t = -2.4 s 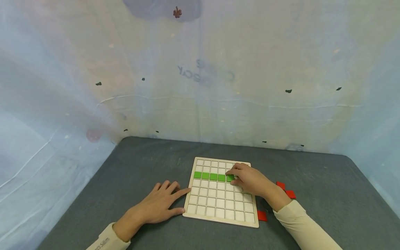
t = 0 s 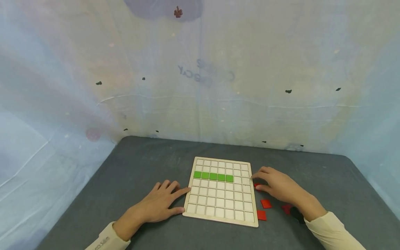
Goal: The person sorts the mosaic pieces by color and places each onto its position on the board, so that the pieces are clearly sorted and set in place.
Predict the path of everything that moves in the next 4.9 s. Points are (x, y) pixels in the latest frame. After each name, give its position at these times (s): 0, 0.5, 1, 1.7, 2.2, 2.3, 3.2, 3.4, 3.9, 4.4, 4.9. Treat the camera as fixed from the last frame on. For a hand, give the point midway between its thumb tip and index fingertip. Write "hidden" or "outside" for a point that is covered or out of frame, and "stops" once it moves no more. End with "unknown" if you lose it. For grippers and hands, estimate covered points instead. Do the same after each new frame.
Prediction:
green square tile: hidden (271, 188) (271, 190) (273, 194) stops
right hand: (252, 185) (264, 191) (266, 192) (269, 197) (270, 197) (270, 198) (269, 198) (269, 199) (270, 199) (271, 196) (271, 196)

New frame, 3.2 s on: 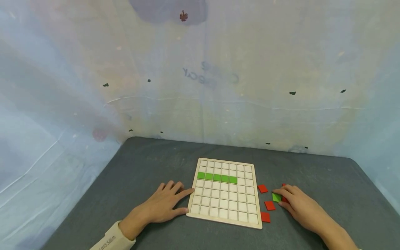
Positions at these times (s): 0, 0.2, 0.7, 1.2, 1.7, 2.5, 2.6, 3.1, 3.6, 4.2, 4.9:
green square tile: (276, 197) (276, 198) (277, 199) (277, 196) (278, 196) (275, 194) (275, 194) (271, 190) (270, 189) (265, 189) (259, 186)
right hand: (273, 200) (273, 201) (274, 201) (275, 198) (275, 197) (272, 195) (271, 195) (268, 193) (267, 191) (261, 191) (256, 189)

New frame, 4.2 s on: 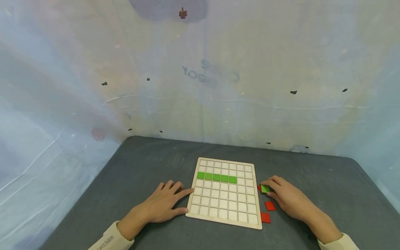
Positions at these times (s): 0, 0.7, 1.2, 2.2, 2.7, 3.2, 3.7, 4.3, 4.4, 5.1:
green square tile: (266, 189) (259, 186) (256, 186) (252, 183) (249, 183) (246, 183) (244, 181) stops
right hand: (261, 191) (256, 189) (253, 188) (248, 185) (245, 186) (243, 186) (241, 183) (239, 183) stops

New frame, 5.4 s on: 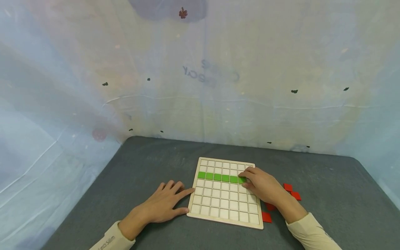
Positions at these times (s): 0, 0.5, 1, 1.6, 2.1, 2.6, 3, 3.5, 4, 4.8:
right hand: (238, 183) (239, 183) (241, 189) (250, 202) (259, 214) (260, 217) stops

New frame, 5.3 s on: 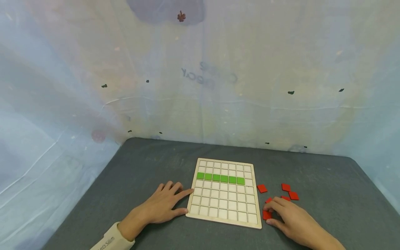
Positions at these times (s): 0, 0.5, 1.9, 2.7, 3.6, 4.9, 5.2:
red square tile: (267, 215) (267, 211) (269, 207) (263, 203) (253, 199) (241, 195) (238, 193)
right hand: (261, 219) (263, 214) (264, 211) (258, 207) (249, 203) (236, 198) (234, 197)

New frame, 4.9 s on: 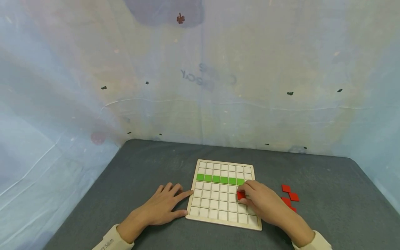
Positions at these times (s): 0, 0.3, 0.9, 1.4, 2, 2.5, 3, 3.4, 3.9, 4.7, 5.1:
red square tile: (241, 196) (238, 194) (230, 191) (228, 187) (221, 187) (216, 186) (211, 184) (208, 186) (203, 185) (199, 184) (199, 184)
right hand: (236, 199) (234, 198) (227, 195) (224, 191) (218, 190) (212, 189) (207, 187) (203, 188) (199, 188) (195, 187) (195, 188)

